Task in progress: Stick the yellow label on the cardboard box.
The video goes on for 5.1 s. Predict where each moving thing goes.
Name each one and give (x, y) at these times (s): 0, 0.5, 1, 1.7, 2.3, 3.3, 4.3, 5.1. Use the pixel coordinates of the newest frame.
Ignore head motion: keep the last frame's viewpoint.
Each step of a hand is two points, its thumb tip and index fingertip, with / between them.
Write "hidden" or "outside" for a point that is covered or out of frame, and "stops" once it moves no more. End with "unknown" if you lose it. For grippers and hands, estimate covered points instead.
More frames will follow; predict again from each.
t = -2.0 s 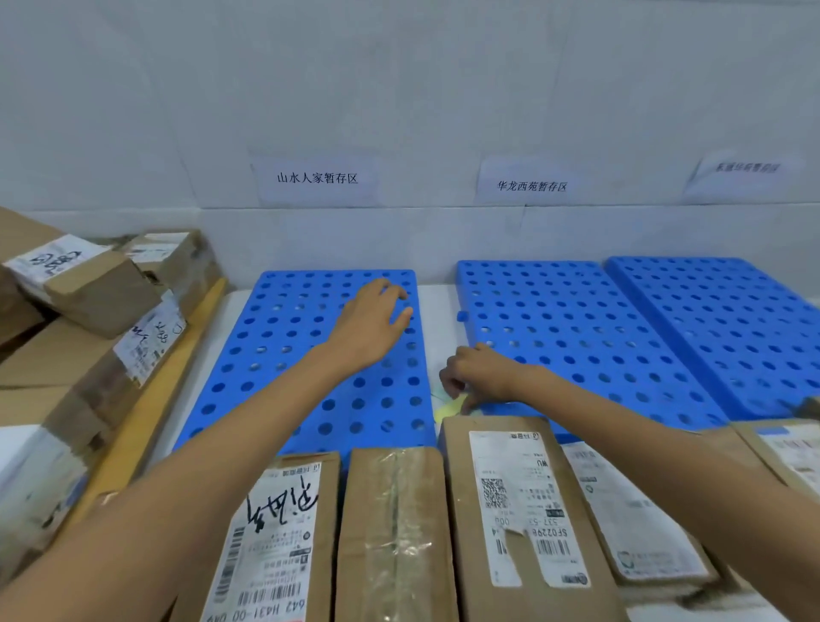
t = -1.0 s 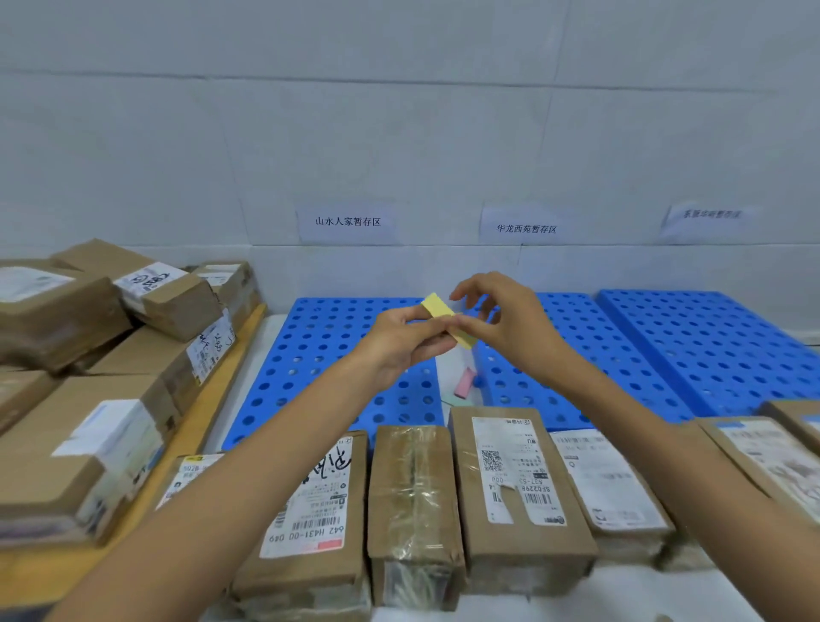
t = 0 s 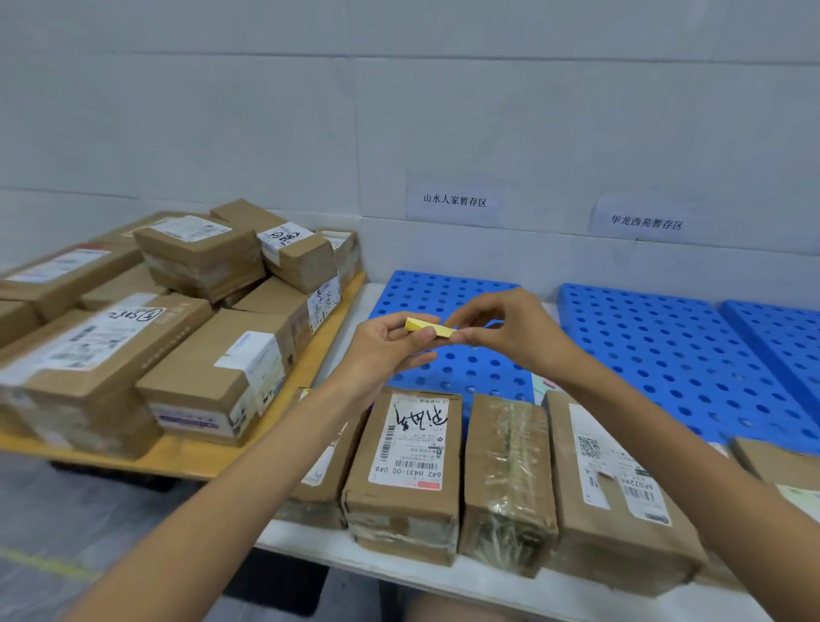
yellow sticky label pad: (430, 328) (423, 345) (435, 354) (447, 359) (415, 349) (306, 347) (298, 358) (307, 372)
single yellow label: hidden hidden hidden hidden hidden (372, 323) (306, 446) (314, 441)
left hand: (434, 329)/(439, 320) (420, 343)/(424, 333) (434, 359)/(431, 347) (444, 363)/(447, 348) (408, 345)/(431, 337) (272, 355)/(290, 341) (270, 375)/(286, 356) (279, 385)/(293, 368)
right hand: (448, 339)/(447, 329) (434, 344)/(431, 341) (410, 342)/(419, 338) (425, 345)/(433, 343) (409, 341)/(416, 344) (397, 313)/(398, 320) (310, 453)/(308, 452) (348, 430)/(335, 432)

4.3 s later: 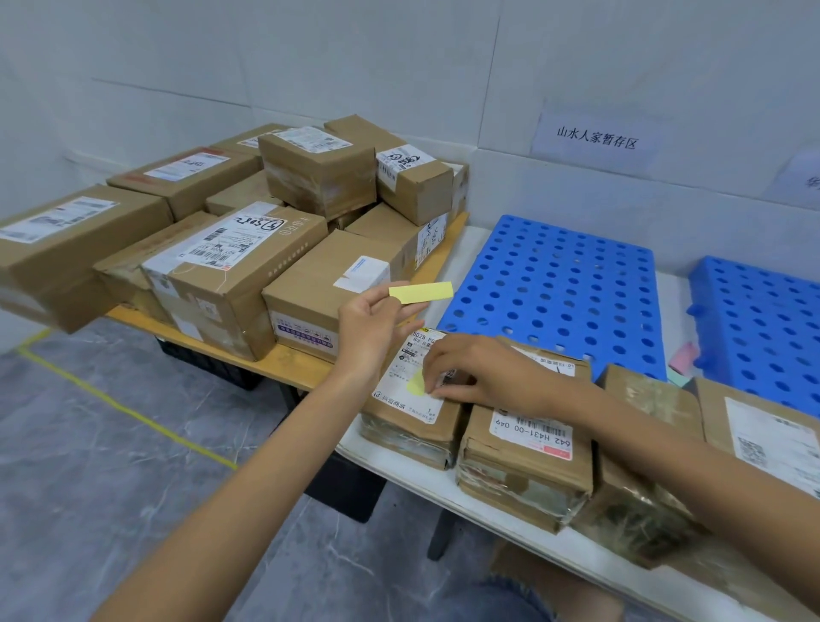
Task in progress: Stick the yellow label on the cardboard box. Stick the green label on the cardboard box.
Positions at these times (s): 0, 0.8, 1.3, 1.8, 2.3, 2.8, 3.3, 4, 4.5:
yellow sticky label pad: (420, 292) (423, 309) (426, 306) (589, 300) (582, 337) (584, 345) stops
single yellow label: (418, 382) (421, 379) (430, 360) (430, 360) (430, 360) (430, 360) (430, 360) (430, 360) hidden
green sticky label pad: hidden hidden hidden hidden (674, 372) (674, 372) (694, 346) (635, 302) (564, 290)
left hand: (393, 304)/(410, 288) (397, 317)/(412, 302) (399, 315)/(418, 301) (560, 290)/(560, 282) (568, 324)/(571, 322) (616, 302)/(597, 310) (612, 304)/(616, 310) (643, 320)/(644, 297) (574, 304)/(575, 282)
right hand: (428, 390)/(425, 390) (462, 375)/(450, 375) (426, 407)/(399, 403) (630, 298)/(629, 300) (691, 326)/(692, 330) (680, 372)/(695, 365) (701, 352)/(719, 339) (656, 313)/(665, 306) (584, 304)/(591, 293)

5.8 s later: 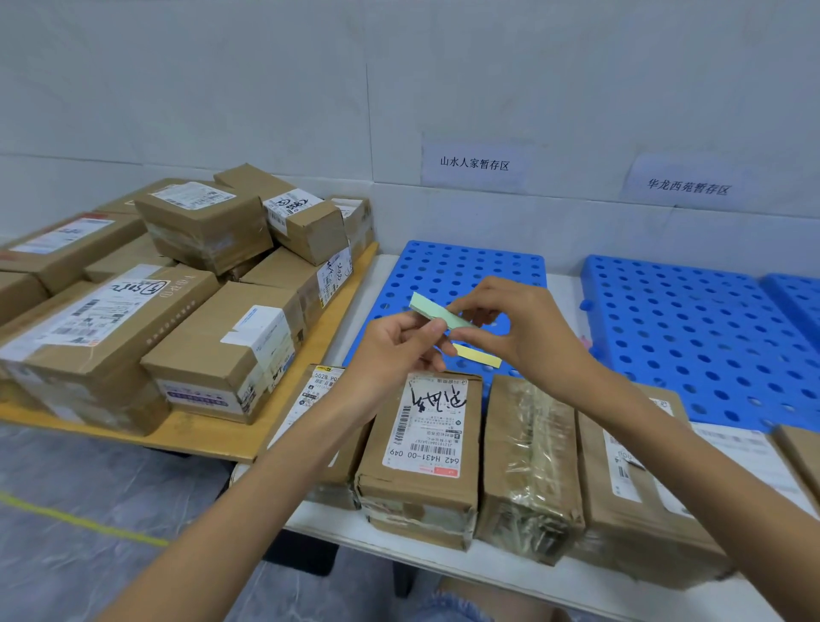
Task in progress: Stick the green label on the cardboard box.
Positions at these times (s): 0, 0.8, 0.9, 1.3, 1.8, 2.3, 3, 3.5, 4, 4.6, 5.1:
green sticky label pad: (438, 312) (431, 330) (433, 330) (441, 335) (461, 347) (464, 349) (447, 333) (440, 341) (384, 342) (383, 355) (409, 354)
single green label: hidden hidden hidden hidden hidden hidden hidden (454, 315) (479, 295) (434, 425) (435, 432)
left hand: (441, 324)/(452, 332) (432, 336)/(434, 317) (432, 335)/(435, 317) (443, 343)/(447, 319) (450, 350)/(453, 324) (453, 352)/(455, 328) (452, 342)/(452, 316) (437, 344)/(441, 321) (373, 343)/(376, 326) (369, 350)/(373, 338) (395, 347)/(398, 335)
right hand: (447, 335)/(448, 314) (454, 341)/(450, 328) (457, 342)/(451, 330) (453, 346)/(459, 333) (458, 349)/(468, 340) (459, 351)/(468, 347) (455, 336)/(464, 335) (461, 320)/(458, 335) (482, 301)/(485, 310) (441, 426)/(443, 428) (419, 443)/(421, 398)

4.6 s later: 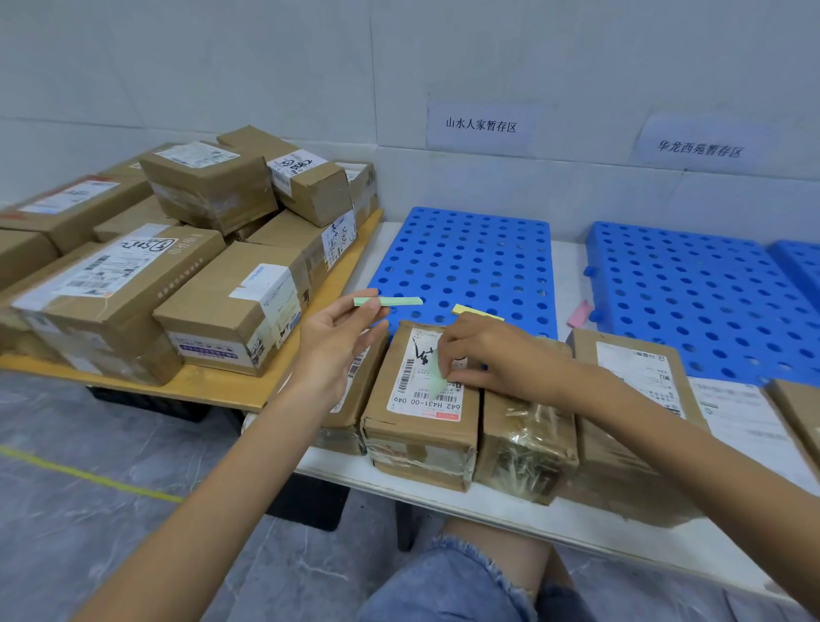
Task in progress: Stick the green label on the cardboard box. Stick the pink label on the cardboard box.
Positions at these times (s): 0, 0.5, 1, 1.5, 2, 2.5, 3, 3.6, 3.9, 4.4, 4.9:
green sticky label pad: (388, 301) (413, 300) (421, 288) (439, 296) (426, 298) stops
pink sticky label pad: (579, 314) (579, 314) (579, 314) (579, 314) (582, 308) (572, 245) (589, 265) (577, 256) (582, 266) (574, 273) (585, 278)
left hand: (375, 303)/(378, 291) (399, 300)/(402, 289) (413, 293)/(410, 284) (428, 299)/(420, 292) (487, 270)/(490, 275) (555, 270)/(549, 237) (574, 273)/(598, 267) (550, 267)/(558, 254) (560, 278)/(566, 263) (559, 293)/(566, 276) (553, 272)/(566, 276)
right hand: (444, 376)/(445, 378) (422, 391)/(425, 351) (468, 332)/(465, 307) (583, 307)/(582, 303) (565, 320)/(593, 316) (573, 234)/(572, 247) (580, 249)/(574, 243) (591, 263)/(587, 260) (568, 282)/(566, 267) (575, 290)/(561, 281) (569, 294)/(565, 278)

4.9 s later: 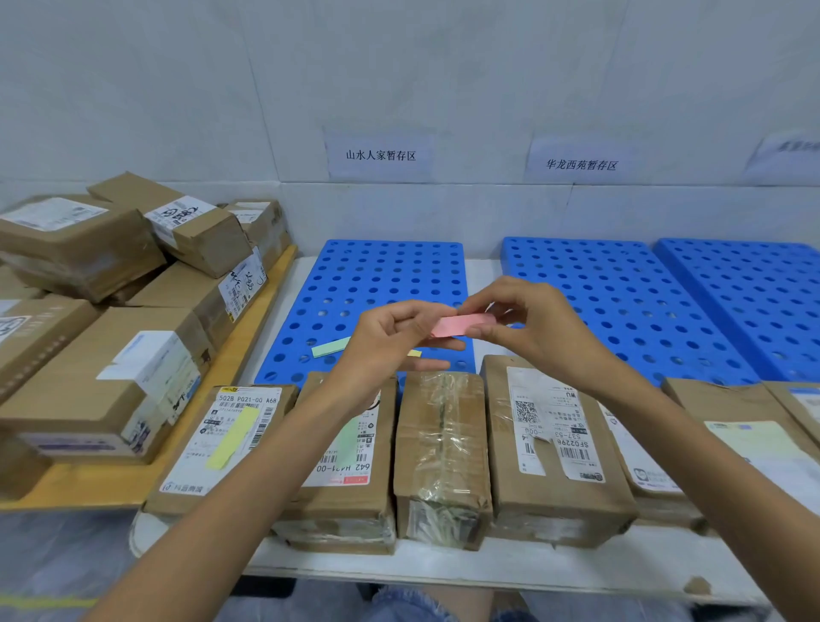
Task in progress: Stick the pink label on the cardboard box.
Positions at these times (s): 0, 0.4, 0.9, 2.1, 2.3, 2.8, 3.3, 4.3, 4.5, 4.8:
pink sticky label pad: (461, 324) (459, 330) (449, 314) (427, 308) (420, 321) (426, 335) (443, 349) (428, 338) (433, 340) (428, 330)
left hand: (442, 313)/(457, 313) (456, 340)/(465, 316) (450, 329)/(454, 307) (424, 317)/(430, 296) (431, 324)/(439, 316) (435, 340)/(445, 330) (450, 355)/(453, 348) (447, 335)/(462, 334) (437, 334)/(462, 326) (419, 330)/(447, 319)
right hand: (463, 331)/(457, 315) (464, 310)/(465, 283) (448, 313)/(444, 296) (449, 315)/(460, 300) (435, 325)/(442, 320) (443, 340)/(450, 339) (429, 339)/(439, 336) (432, 335)/(440, 336) (437, 333)/(442, 335) (449, 316)/(458, 324)

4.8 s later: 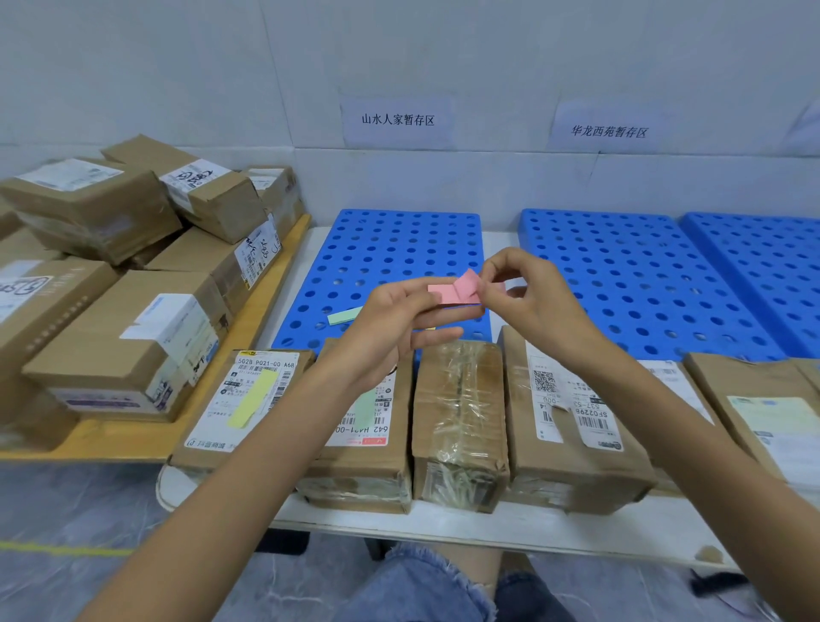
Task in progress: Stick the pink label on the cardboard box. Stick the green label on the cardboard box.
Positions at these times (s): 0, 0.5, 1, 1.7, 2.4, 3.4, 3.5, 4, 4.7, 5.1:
yellow sticky label pad: (419, 325) (419, 325) (419, 325) (419, 325) (419, 325) (419, 325) (415, 329) (443, 322) hidden hidden
green sticky label pad: (345, 315) (345, 315) hidden hidden hidden (362, 303) (362, 302) (432, 264) (561, 291) (599, 316)
pink sticky label pad: (451, 294) (444, 298) (386, 308) (395, 345) (406, 292) (441, 321) (442, 314) (449, 300) hidden hidden
single pink label: (469, 282) (472, 292) (517, 290) (450, 403) stops
left hand: (439, 296)/(468, 285) (428, 299)/(449, 291) (364, 317)/(384, 304) (366, 350)/(388, 335) (387, 289)/(394, 287) (366, 310)/(356, 299) (365, 309)/(356, 300) (444, 273)/(442, 253) (558, 300)/(543, 261) (587, 325)/(563, 286)
right hand: (470, 281)/(479, 290) (465, 284)/(471, 292) (523, 283)/(525, 290) (449, 404)/(448, 400) (462, 336)/(457, 318) (430, 327)/(451, 319) (440, 322)/(453, 316) (450, 265)/(450, 267) (565, 299)/(571, 294) (600, 329)/(596, 318)

